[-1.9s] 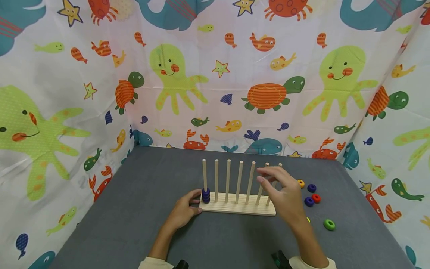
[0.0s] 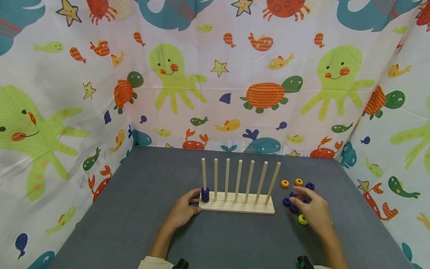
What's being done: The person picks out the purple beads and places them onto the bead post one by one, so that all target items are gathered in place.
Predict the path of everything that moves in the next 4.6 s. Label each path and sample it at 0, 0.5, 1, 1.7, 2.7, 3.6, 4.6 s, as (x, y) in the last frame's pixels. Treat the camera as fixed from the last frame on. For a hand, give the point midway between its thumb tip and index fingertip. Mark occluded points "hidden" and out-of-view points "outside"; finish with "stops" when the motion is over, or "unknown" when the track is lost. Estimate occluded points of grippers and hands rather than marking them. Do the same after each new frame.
purple bead: (294, 209) (294, 209) (294, 208) (295, 203) (292, 181) (286, 161) (244, 162)
right hand: (292, 191) (292, 198) (292, 203) (293, 200) (291, 179) (285, 162) (245, 164)

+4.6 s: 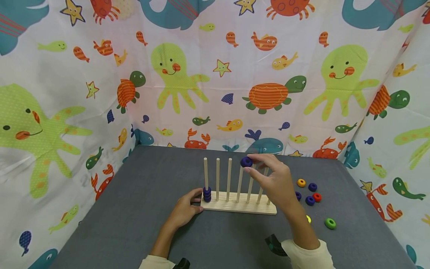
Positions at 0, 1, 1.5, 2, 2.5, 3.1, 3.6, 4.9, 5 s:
purple bead: (247, 162) (215, 162) (209, 160) (207, 158) (206, 157) (207, 187) stops
right hand: (248, 164) (217, 162) (211, 161) (208, 158) (208, 158) (211, 157) (233, 157) (287, 179) (288, 180)

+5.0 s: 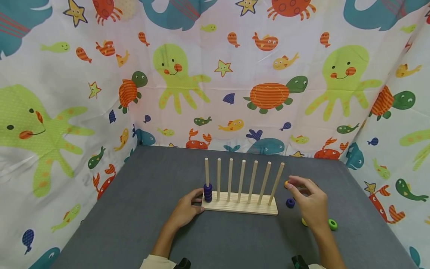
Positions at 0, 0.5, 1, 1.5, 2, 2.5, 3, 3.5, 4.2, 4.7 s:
purple bead: (290, 203) (290, 203) (290, 203) (290, 203) (289, 204) (289, 204) (289, 199) (289, 188) (295, 166) (285, 156)
right hand: (289, 181) (293, 184) (293, 192) (290, 198) (289, 201) (289, 202) (289, 197) (289, 186) (295, 164) (286, 156)

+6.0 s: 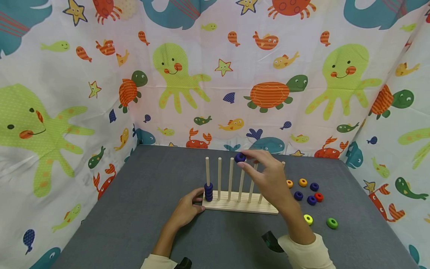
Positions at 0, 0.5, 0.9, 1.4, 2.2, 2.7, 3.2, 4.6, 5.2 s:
purple bead: (240, 158) (226, 160) (217, 160) (211, 159) (207, 157) (208, 183) stops
right hand: (242, 160) (228, 161) (220, 160) (213, 159) (209, 157) (214, 155) (234, 156) (293, 176) (304, 181)

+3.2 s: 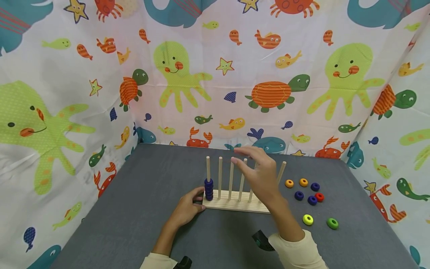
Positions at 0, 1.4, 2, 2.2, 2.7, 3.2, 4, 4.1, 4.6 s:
right hand: (235, 156) (294, 176) (305, 181) (306, 182) (309, 186) (313, 191) (312, 198) stops

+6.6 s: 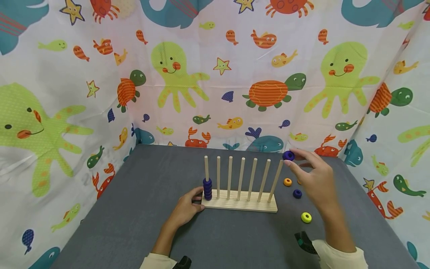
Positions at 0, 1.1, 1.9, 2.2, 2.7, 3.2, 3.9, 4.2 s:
purple bead: (288, 155) (241, 160) (218, 160) (213, 159) (207, 157) (207, 156) (206, 177) (206, 177)
right hand: (288, 156) (243, 162) (220, 161) (215, 159) (209, 157) (209, 156) (217, 154) (228, 153)

